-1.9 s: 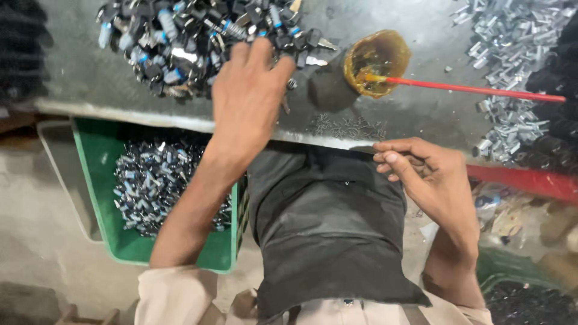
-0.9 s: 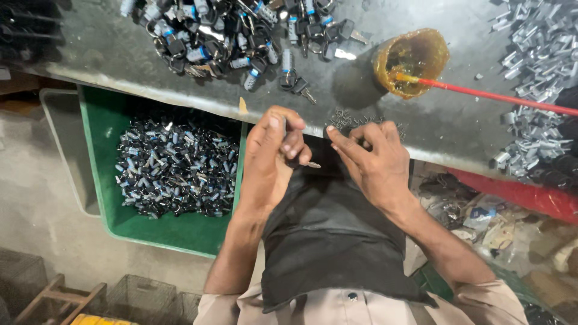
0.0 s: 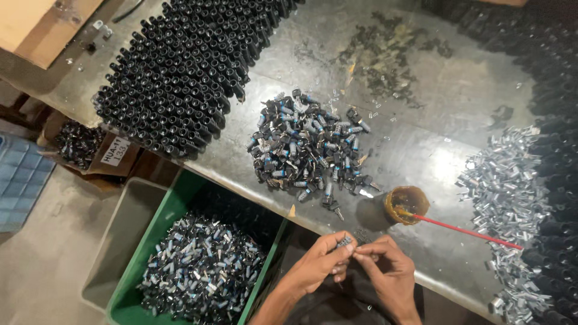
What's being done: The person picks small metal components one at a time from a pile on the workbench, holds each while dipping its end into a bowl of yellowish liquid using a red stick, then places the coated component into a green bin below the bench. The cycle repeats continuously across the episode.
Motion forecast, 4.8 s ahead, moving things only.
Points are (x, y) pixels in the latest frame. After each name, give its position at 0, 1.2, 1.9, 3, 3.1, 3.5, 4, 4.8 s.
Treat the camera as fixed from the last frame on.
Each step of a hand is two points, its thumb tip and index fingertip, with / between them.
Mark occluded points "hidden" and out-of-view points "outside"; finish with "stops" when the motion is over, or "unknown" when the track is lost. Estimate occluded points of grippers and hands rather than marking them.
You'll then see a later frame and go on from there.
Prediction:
red brush with yellow tip: (461, 230) (461, 230) (461, 230) (466, 256) (477, 257) (465, 222) stops
grey lock cylinder with keys: (344, 243) (362, 279) (356, 267) (377, 228) (379, 230) hidden hidden hidden
grey lock cylinder with keys: (329, 190) (329, 190) (329, 190) (329, 190) (329, 190) (329, 190) (337, 211) (354, 252)
left hand: (351, 248)/(350, 253) (354, 286)/(364, 276) (349, 270)/(356, 262) (361, 228)/(375, 229) (365, 229)/(379, 230) (276, 283)/(285, 272) (340, 202)/(336, 190) (348, 262)/(356, 254)
right hand: (359, 256)/(360, 250) (370, 288)/(380, 286) (359, 277)/(367, 274) (479, 259)/(476, 256) (483, 253)/(480, 254) (371, 276)/(371, 256) (341, 257)/(344, 250) (359, 270)/(368, 264)

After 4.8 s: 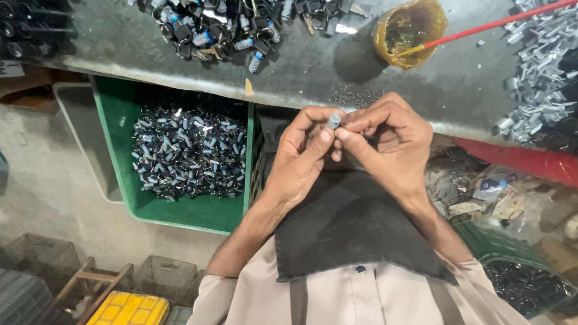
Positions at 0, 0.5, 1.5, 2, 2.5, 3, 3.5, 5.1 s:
red brush with yellow tip: (492, 24) (492, 24) (527, 76) (496, 60) stops
grey lock cylinder with keys: (334, 122) (338, 126) (389, 69) hidden hidden hidden hidden hidden
heap of lock cylinders with keys: (230, 25) (230, 25) (230, 25) (230, 25) outside outside outside (280, 36)
left hand: (328, 131)/(338, 115) (330, 133)/(343, 119) (366, 80)/(379, 76) (208, 143)/(185, 115) (260, 64)/outside outside outside outside
right hand: (344, 133)/(353, 125) (348, 135)/(357, 129) (523, 70)/(518, 68) (371, 130)/(363, 113) unknown

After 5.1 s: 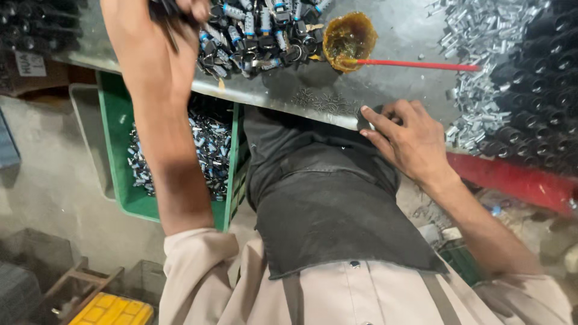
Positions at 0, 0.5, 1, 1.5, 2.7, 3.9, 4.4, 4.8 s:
red brush with yellow tip: (408, 64) (408, 64) (408, 64) (408, 64) (408, 64) (408, 64) (408, 64) (423, 82)
grey lock cylinder with keys: (170, 9) (247, 87) (322, 125) (315, 134) (336, 136) (298, 136) (305, 121) (324, 75)
left hand: outside (238, 80)/(251, 79) (311, 120)/(328, 121) (310, 133)/(319, 120) (314, 120)/(325, 88) (286, 133)/(301, 131) (292, 129)/(302, 116) (306, 85)/(322, 80)
right hand: (367, 136)/(364, 112) (368, 140)/(365, 117) (370, 145)/(371, 136) (333, 147)/(333, 142) (354, 153)/(363, 148) (306, 143)/(313, 137) (370, 103)/(394, 73) (442, 79)/(442, 78)

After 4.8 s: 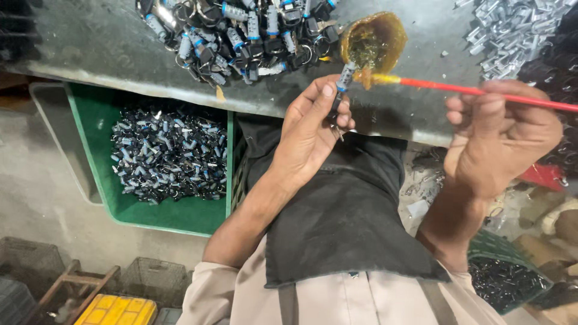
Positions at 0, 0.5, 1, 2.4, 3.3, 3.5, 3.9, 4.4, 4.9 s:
red brush with yellow tip: (470, 91) (455, 69) (455, 69) (455, 69) (455, 69) (455, 69) (463, 70) (468, 79) (423, 91)
grey lock cylinder with keys: (345, 79) (217, 169) hidden hidden hidden hidden hidden hidden hidden
grey lock cylinder with keys: (271, 70) (271, 70) (271, 70) (280, 77) (325, 136) (329, 145) (349, 92) (349, 85) hidden
left hand: (326, 91)/(342, 84) (218, 159)/(234, 148) (319, 157)/(320, 151) (279, 82)/(271, 73) (317, 143)/(326, 130) (318, 145)/(331, 141) (331, 99)/(343, 92) (325, 97)/(345, 90) (205, 136)/(194, 128)
right hand: (487, 85)/(484, 82) (401, 130)/(403, 109) (378, 138)/(375, 129) (344, 129)/(352, 128) (335, 141)/(347, 141) (338, 151)/(354, 136) (460, 93)/(479, 73) (472, 89)/(472, 83) (300, 125)/(297, 102)

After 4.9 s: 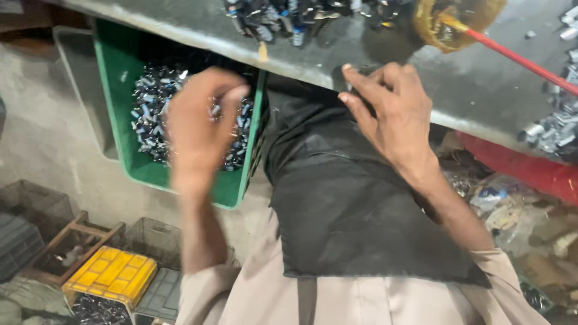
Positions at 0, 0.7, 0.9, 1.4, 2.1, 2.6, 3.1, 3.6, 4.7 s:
red brush with yellow tip: (519, 60) (519, 60) (519, 60) (519, 60) (519, 60) (519, 60) (552, 75) (545, 56) (545, 56)
grey lock cylinder with keys: hidden (280, 43) (279, 45) (240, 26) (362, 106) (373, 108) (412, 41) (286, 134) hidden
grey lock cylinder with keys: hidden hidden hidden (340, 19) (340, 19) (340, 19) (340, 19) (340, 19) (350, 100)
left hand: (241, 96)/(231, 86) (284, 52)/(270, 29) (283, 59)/(273, 36) (246, 28)/(250, 26) (352, 119)/(363, 103) (357, 121)/(369, 105) (384, 52)/(402, 48) (287, 122)/(296, 113) (342, 111)/(352, 90)
right hand: (344, 98)/(347, 71) (327, 97)/(327, 67) (304, 95)/(300, 64) (333, 94)/(332, 84) (368, 117)/(381, 114) (432, 111)/(468, 77) outside/(566, 74) (437, 104)/(437, 88) (372, 111)/(382, 105)

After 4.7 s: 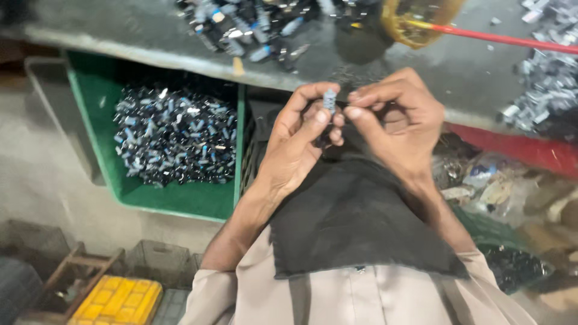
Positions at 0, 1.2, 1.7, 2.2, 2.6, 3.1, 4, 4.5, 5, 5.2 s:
red brush with yellow tip: (501, 39) (528, 53) (531, 44) (493, 35) stops
grey lock cylinder with keys: (330, 101) (379, 46) (382, 55) hidden hidden hidden hidden hidden hidden hidden
grey lock cylinder with keys: (260, 53) (260, 53) (260, 53) (260, 53) (262, 67) (314, 119) (316, 81) (311, 96) (320, 94) (330, 98)
left hand: (323, 113)/(331, 92) (357, 57)/(375, 50) (353, 68)/(377, 59) (222, 103)/(216, 94) (261, 75)/(250, 61) (339, 124)/(341, 125) (325, 81)/(313, 82) (325, 98)/(321, 98) (317, 102)/(328, 82) (324, 108)/(334, 90)
right hand: (352, 109)/(361, 103) (522, 54)/(535, 49) (523, 51)/(521, 50) (344, 111)/(341, 92) (335, 104)/(333, 91) (352, 132)/(364, 123) (338, 97)/(343, 93) (335, 106)/(343, 102) (339, 106)/(349, 100) (342, 106)/(352, 102)

